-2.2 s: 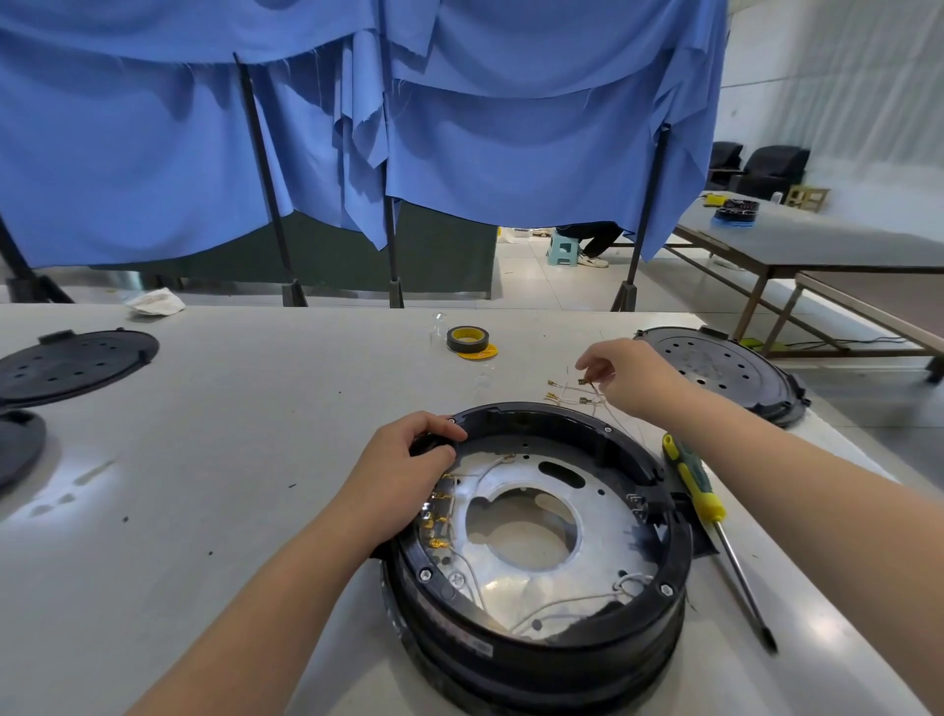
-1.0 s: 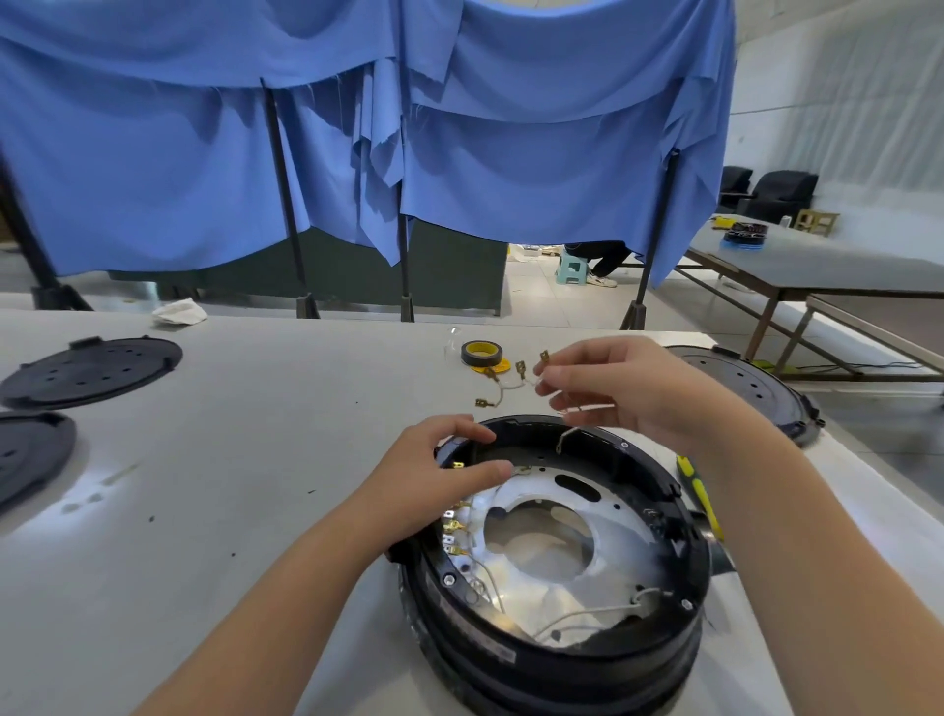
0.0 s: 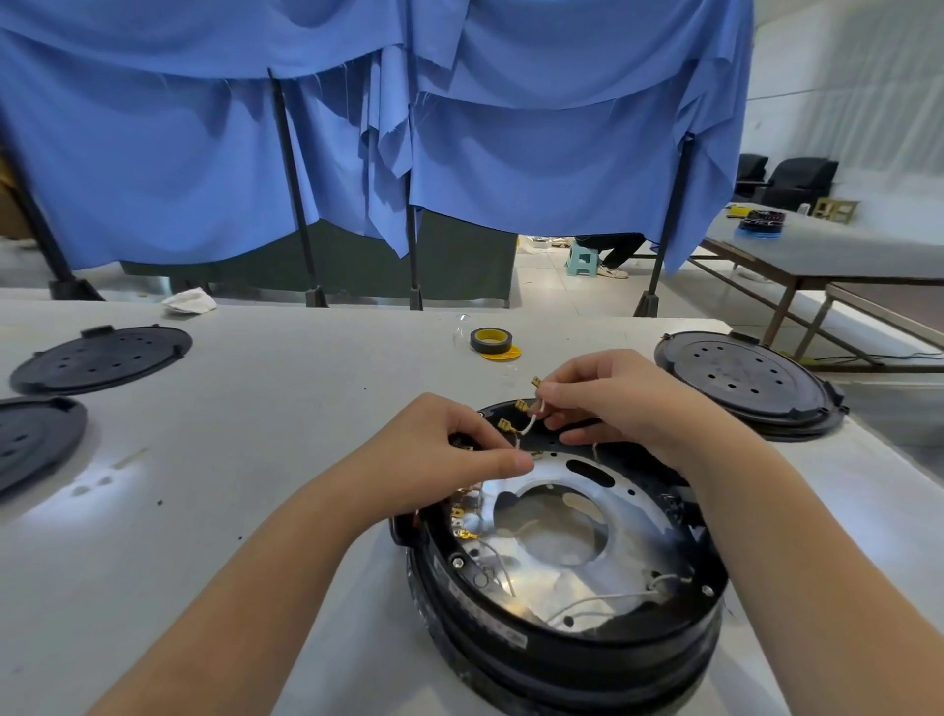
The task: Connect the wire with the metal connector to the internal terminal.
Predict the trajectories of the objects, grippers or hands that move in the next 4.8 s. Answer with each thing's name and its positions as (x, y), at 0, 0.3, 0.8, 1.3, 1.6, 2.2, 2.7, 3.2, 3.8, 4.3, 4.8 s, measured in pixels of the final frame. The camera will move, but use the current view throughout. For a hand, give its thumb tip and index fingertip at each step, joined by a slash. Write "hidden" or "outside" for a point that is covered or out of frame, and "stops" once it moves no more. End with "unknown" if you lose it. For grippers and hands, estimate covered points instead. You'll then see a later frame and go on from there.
white wire with several brass connectors: (528, 425) (524, 439) (511, 499) (515, 504) (516, 508) (516, 498) (497, 498) (491, 500) (485, 504) (481, 508) (485, 512)
left hand: (538, 452)/(523, 459) (480, 433)/(498, 413) (461, 416)/(473, 407) (452, 420)/(480, 407) (453, 419)/(474, 397) stops
right hand: (535, 391)/(530, 398) (528, 403)/(523, 409) (505, 467)/(505, 470) (501, 472)/(501, 465) (495, 472)/(497, 470) (492, 461)/(498, 460) (476, 459)/(476, 457) (471, 461)/(469, 458) (470, 463)/(465, 457) (480, 472)/(474, 472) (475, 485)/(476, 487)

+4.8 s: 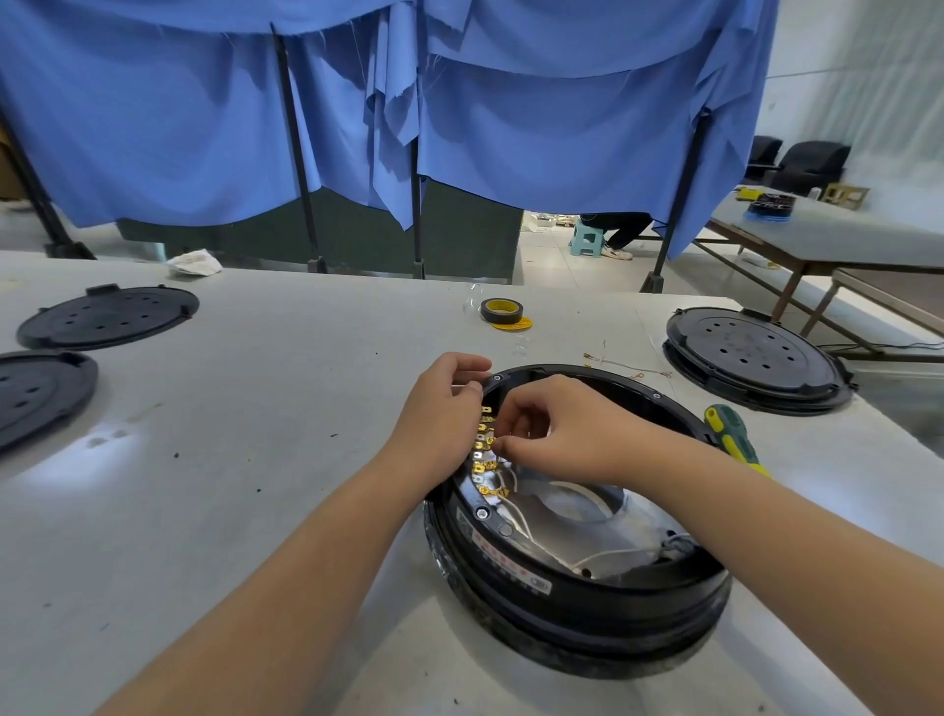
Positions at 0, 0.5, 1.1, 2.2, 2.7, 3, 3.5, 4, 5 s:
right hand: (493, 444)/(494, 446) (492, 439)/(494, 444) (488, 438)/(490, 445) (492, 466)/(493, 462) (486, 470)/(492, 464) (482, 469)/(493, 462) (487, 463)/(498, 458) stops

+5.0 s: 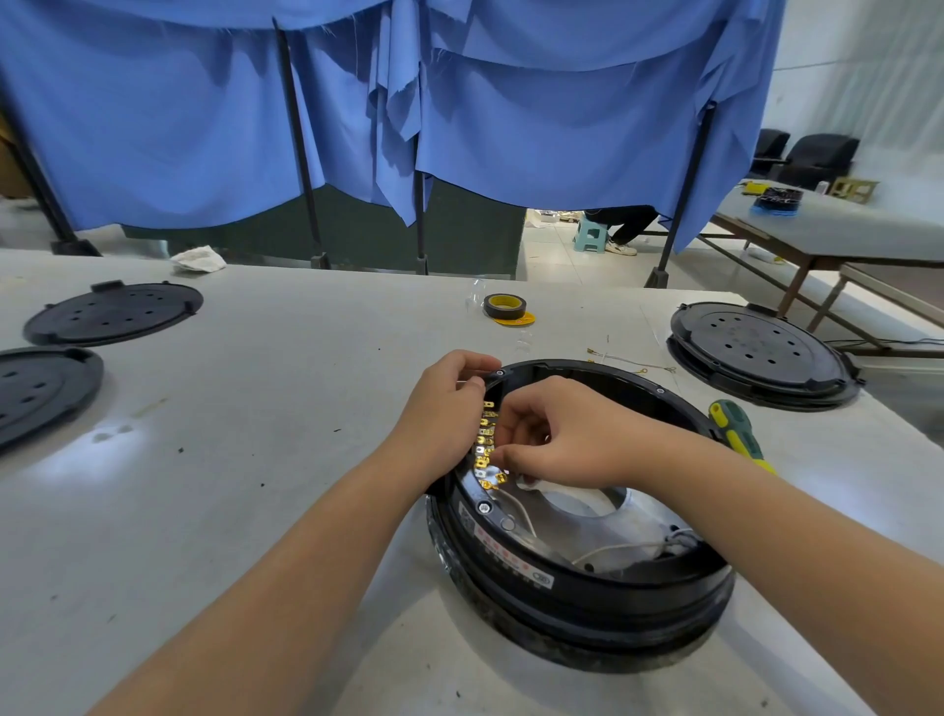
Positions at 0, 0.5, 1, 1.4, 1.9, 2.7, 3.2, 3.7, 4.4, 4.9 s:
right hand: (492, 453)/(501, 451) (488, 451)/(501, 453) (491, 454)/(496, 455) (489, 451)/(497, 454) (488, 453)/(498, 454) (491, 482)/(493, 477) (485, 482)/(495, 480) (479, 480)/(493, 483) (473, 474)/(492, 481) (471, 473)/(489, 479)

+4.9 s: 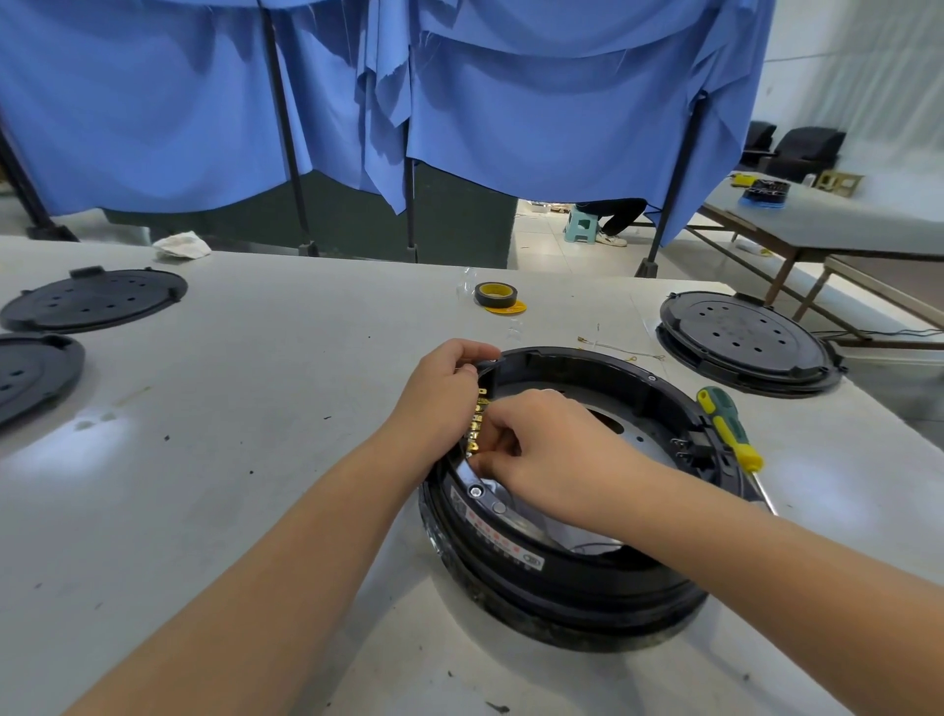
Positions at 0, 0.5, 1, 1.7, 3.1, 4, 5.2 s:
short white wire with brass connector: hidden hidden hidden hidden (592, 349) (642, 355) (503, 397)
left hand: (463, 364)/(499, 348) (465, 365)/(503, 349) (464, 327)/(488, 322) (462, 307)/(482, 291) (462, 379)/(506, 349) (465, 379)/(510, 350) (460, 385)/(499, 352)
right hand: (463, 458)/(480, 464) (465, 460)/(479, 464) (492, 419)/(509, 435) (485, 419)/(498, 431) (595, 356)/(589, 358) (607, 330)/(608, 334) (496, 395)/(487, 382)

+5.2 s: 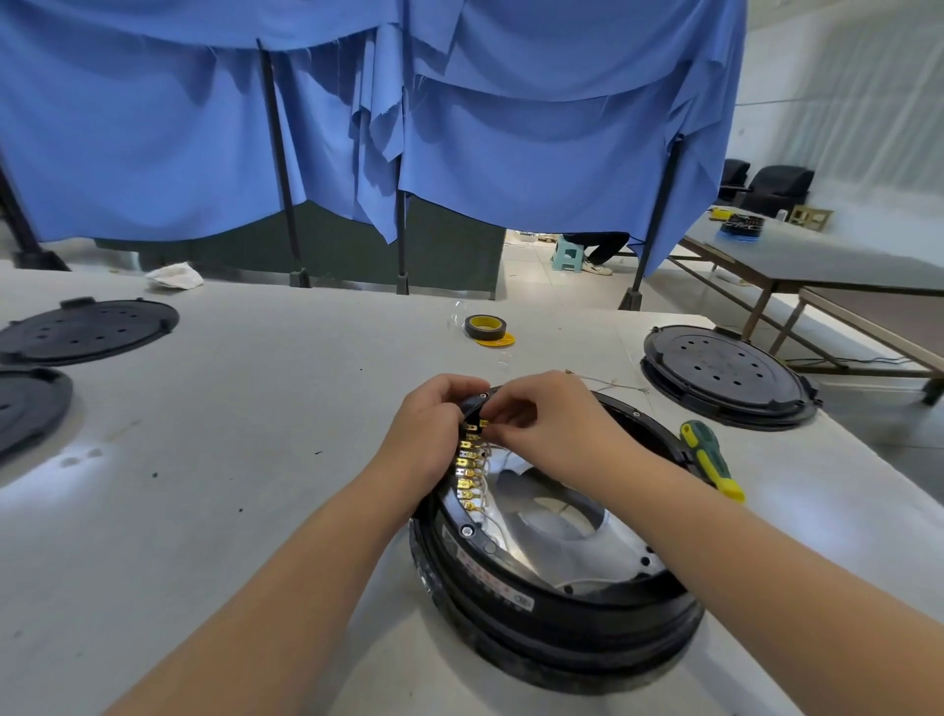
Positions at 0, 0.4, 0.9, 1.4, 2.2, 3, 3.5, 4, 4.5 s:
left hand: (451, 421)/(489, 388) (451, 418)/(489, 386) (452, 420)/(488, 386) (454, 421)/(492, 388) (450, 424)/(483, 384) (454, 410)/(461, 363) (458, 409)/(451, 364) (456, 410)/(452, 364) (455, 410)/(459, 373)

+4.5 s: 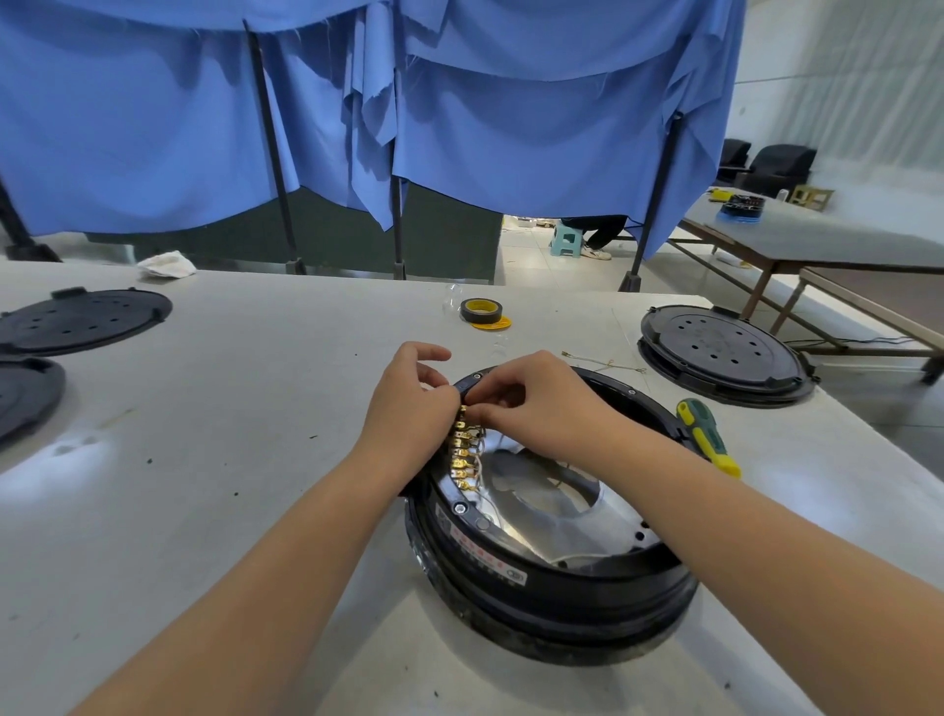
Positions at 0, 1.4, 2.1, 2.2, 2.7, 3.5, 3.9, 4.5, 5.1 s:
short white wire with brass connector: (470, 413) (517, 417) (517, 417) (517, 417) (517, 417) hidden hidden hidden hidden
short white wire with brass connector: hidden (582, 359) (611, 350) (603, 339) (518, 371) (492, 401) (491, 403) (490, 420) (489, 421)
left hand: (449, 391)/(453, 354) (474, 396)/(469, 370) (474, 397)/(470, 370) (475, 397)/(471, 371) (474, 397)/(471, 372) (475, 399)/(474, 374) (477, 396)/(475, 374) (437, 393)/(472, 377) (437, 393)/(472, 377)
right hand: (468, 408)/(461, 402) (582, 370)/(580, 377) (599, 340)/(590, 343) (590, 326)/(580, 329) (496, 357)/(491, 356) (487, 394)/(473, 393) (491, 400)/(477, 405) (490, 424)/(472, 428) (492, 424)/(473, 429)

